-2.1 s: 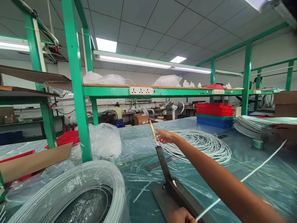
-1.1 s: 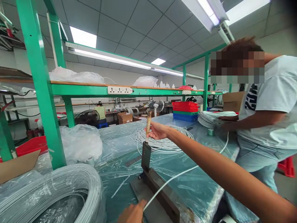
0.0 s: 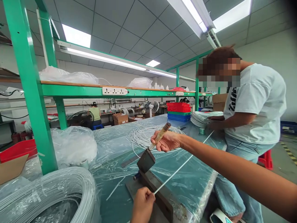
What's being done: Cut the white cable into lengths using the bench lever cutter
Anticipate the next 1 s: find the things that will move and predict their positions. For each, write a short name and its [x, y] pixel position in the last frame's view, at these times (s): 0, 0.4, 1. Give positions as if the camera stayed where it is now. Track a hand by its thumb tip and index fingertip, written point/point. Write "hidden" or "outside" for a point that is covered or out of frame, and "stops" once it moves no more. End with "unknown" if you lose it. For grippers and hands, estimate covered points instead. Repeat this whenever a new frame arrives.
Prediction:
cutter lever with wooden handle: [154, 145] [157, 147] [173, 167]
right hand: [149, 137]/[152, 144] [152, 138]/[155, 147] [174, 166]/[165, 165]

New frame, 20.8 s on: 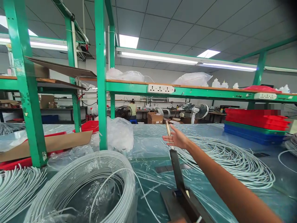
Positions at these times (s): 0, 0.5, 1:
right hand: [170, 125]/[164, 131] [188, 176]/[180, 171] [260, 209]/outside

